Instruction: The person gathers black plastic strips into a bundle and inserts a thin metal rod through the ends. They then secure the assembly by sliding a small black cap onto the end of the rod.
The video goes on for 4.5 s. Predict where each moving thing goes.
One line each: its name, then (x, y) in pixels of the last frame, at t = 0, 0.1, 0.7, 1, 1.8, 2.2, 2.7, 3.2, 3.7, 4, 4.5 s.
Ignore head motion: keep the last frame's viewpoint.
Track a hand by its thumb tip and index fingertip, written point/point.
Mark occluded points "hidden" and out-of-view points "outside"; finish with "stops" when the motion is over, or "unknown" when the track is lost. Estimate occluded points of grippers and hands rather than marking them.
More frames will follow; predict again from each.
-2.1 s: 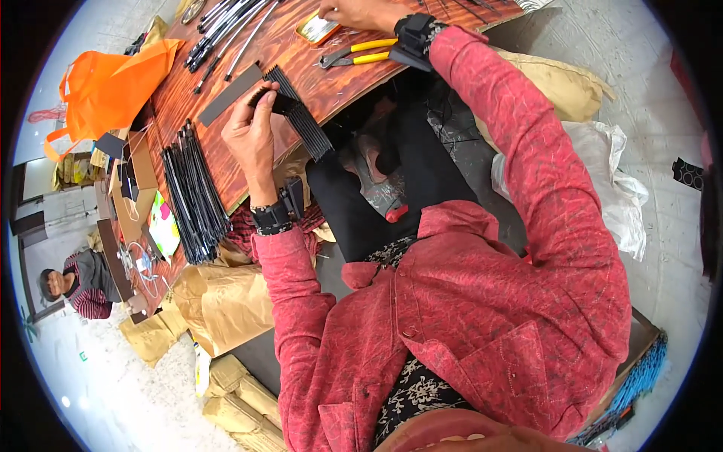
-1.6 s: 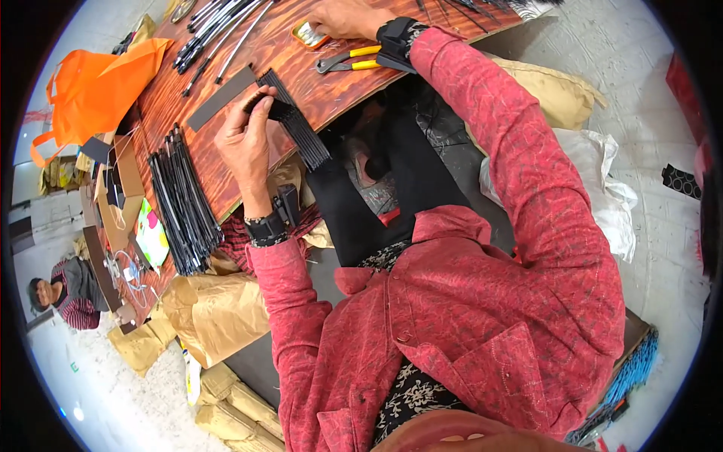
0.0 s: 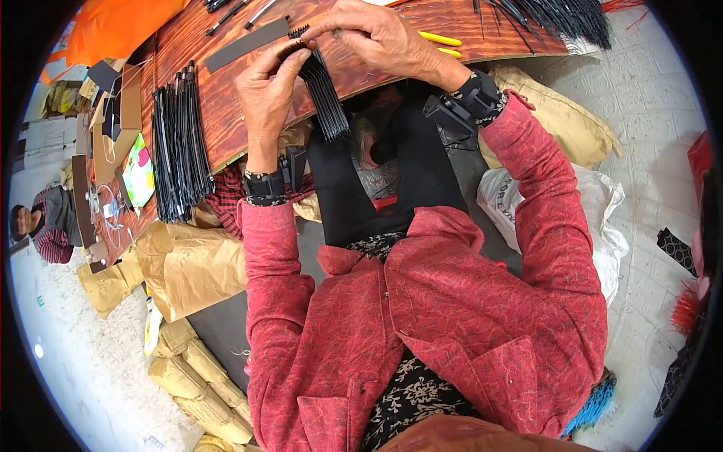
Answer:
right hand: (349, 34)/(316, 28) (350, 33)/(317, 27) (346, 26)/(323, 23) (337, 30)/(320, 25) (330, 30)/(314, 27) (336, 28)/(320, 27) (314, 30)/(296, 28) (315, 28)/(299, 25) (318, 24)/(302, 22) (311, 27)/(298, 25) (311, 31)/(294, 27)

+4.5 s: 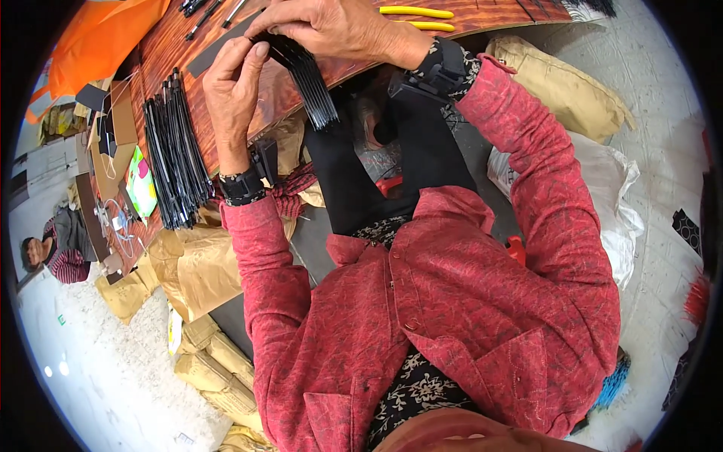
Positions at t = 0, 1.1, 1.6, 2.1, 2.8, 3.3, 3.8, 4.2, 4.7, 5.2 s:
left hand: (264, 48)/(261, 45) (251, 42)/(244, 41) (253, 42)/(246, 37) (249, 44)/(244, 37) (271, 47)/(268, 28) (304, 53)/(307, 44) (306, 52)/(306, 45) (290, 52)/(294, 47) (298, 38)/(307, 38) (304, 50)/(313, 43)
right hand: (281, 24)/(263, 23) (272, 28)/(246, 23) (270, 24)/(249, 20) (270, 22)/(250, 19) (288, 19)/(287, 11) (274, 22)/(269, 18) (278, 37)/(269, 35) (270, 32)/(258, 28) outside (349, 45)/(346, 38)

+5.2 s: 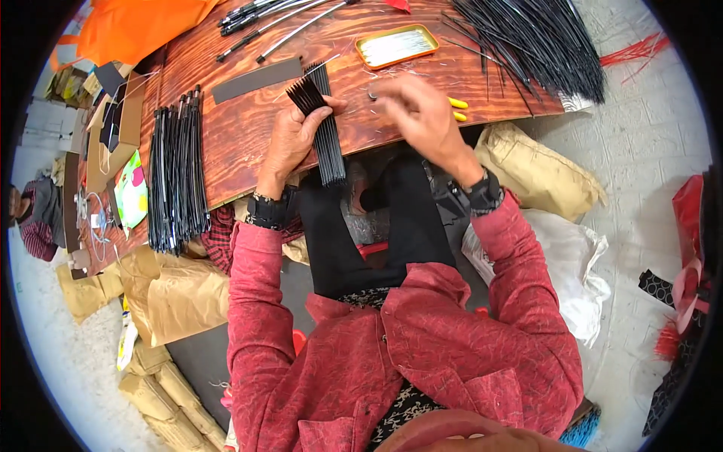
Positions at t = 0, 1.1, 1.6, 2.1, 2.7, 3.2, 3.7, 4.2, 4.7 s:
bundle of black plastic strips: (323, 123) (323, 130) (325, 133) (329, 148) (330, 157) (334, 165) (327, 176) stops
thin metal rod: (307, 78) (292, 82) (291, 87) (304, 108) (293, 124) (299, 145) (281, 154) (278, 146) (275, 155)
left hand: (328, 108)/(336, 103) (327, 113)/(336, 109) (326, 110)/(336, 105) (334, 131)/(341, 126) (333, 140)/(338, 134) (337, 152)/(342, 144) (330, 165)/(332, 160) stops
right hand: (375, 116)/(373, 109) (403, 106)/(399, 90) (334, 208)/(327, 198) (351, 213)/(342, 213) (351, 229)/(344, 220) (349, 126)/(331, 108) (341, 145)/(315, 127) (334, 149)/(311, 124) (333, 150)/(310, 125)

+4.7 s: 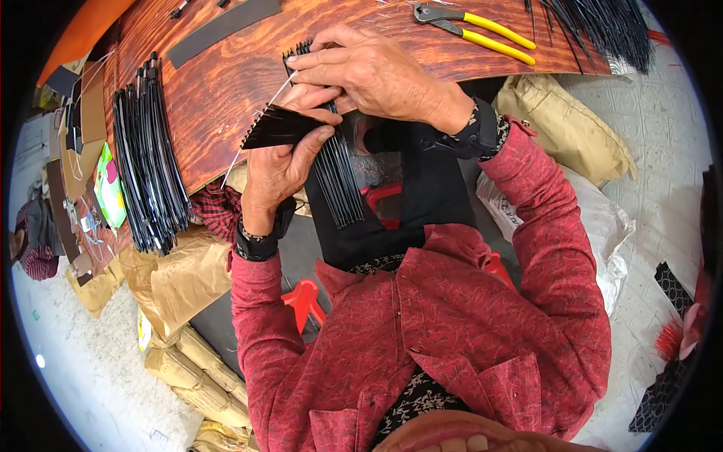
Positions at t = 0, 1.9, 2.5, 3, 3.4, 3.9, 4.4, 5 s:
thin metal rod: (255, 124) (244, 103) (244, 103) (244, 101) (249, 104) (254, 103) (255, 95) (262, 88)
left hand: (333, 127)/(335, 117) (325, 114)/(328, 107) (325, 115)/(328, 108) (322, 117)/(324, 111) (326, 122)/(326, 115) stops
right hand: (332, 104)/(298, 76) (328, 40)/(307, 32) (326, 37)/(319, 28) (324, 33)/(313, 23) (337, 37)/(325, 33) (347, 38)/(330, 29) (340, 42)/(333, 30) (325, 42)/(323, 32)

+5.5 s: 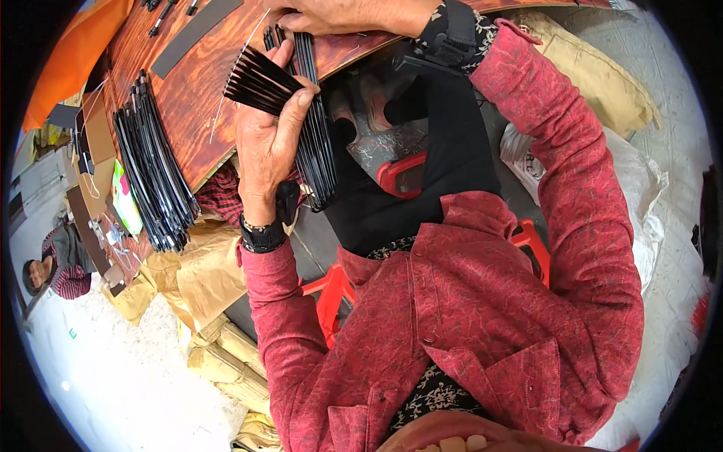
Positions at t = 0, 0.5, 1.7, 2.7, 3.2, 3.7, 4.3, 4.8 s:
bundle of black plastic strips: (306, 118) (308, 107) (291, 76) stops
thin metal rod: (233, 72) (246, 79) (232, 33) (327, 34) (317, 19) (282, 23) (291, 25) (295, 27)
left hand: (309, 93)/(308, 76) (312, 91)/(306, 67) (290, 53)/(292, 31) (309, 67)/(298, 52) (308, 58)/(298, 48) (307, 59)/(291, 30) (311, 60)/(289, 26) (312, 61)/(293, 30)
right hand: (287, 15)/(287, 8) (278, 12)/(272, 1) (276, 0)/outside outside outside (282, 3)/outside (282, 18)/(241, 0) (283, 17)/(241, 1)

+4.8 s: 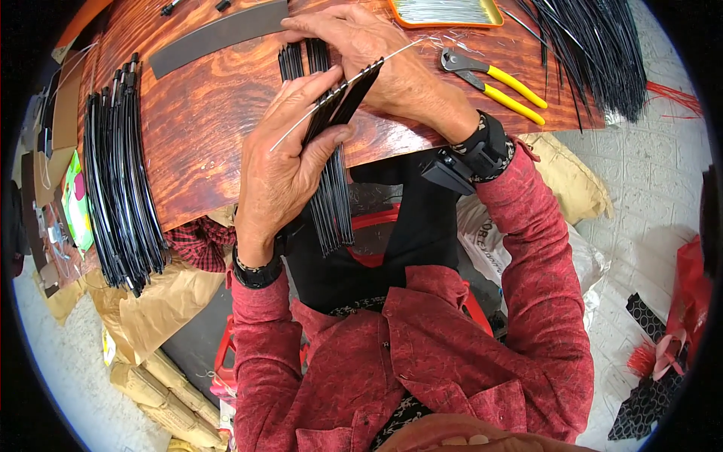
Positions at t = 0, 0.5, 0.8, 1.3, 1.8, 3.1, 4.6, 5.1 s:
bundle of black plastic strips: (322, 144) (322, 143) (322, 140) (320, 142) (319, 138) (325, 144) (304, 134) (309, 127)
thin metal rod: (342, 87) (341, 87) (333, 88) (311, 89) (300, 84) (340, 96) (251, 61) (244, 40)
left hand: (349, 134)/(339, 89) (348, 135)/(338, 88) (346, 132)/(338, 84) (337, 132)/(329, 89) (339, 128)/(336, 112) (351, 137)/(342, 106) (322, 112)/(330, 109) (310, 95)/(313, 85)
right hand: (325, 63)/(293, 25) (328, 48)/(308, 7) (329, 46)/(315, 5) (344, 36)/(333, 4) (340, 35)/(330, 13) (338, 53)/(311, 29) (321, 38)/(314, 17) (318, 67)/(305, 53)

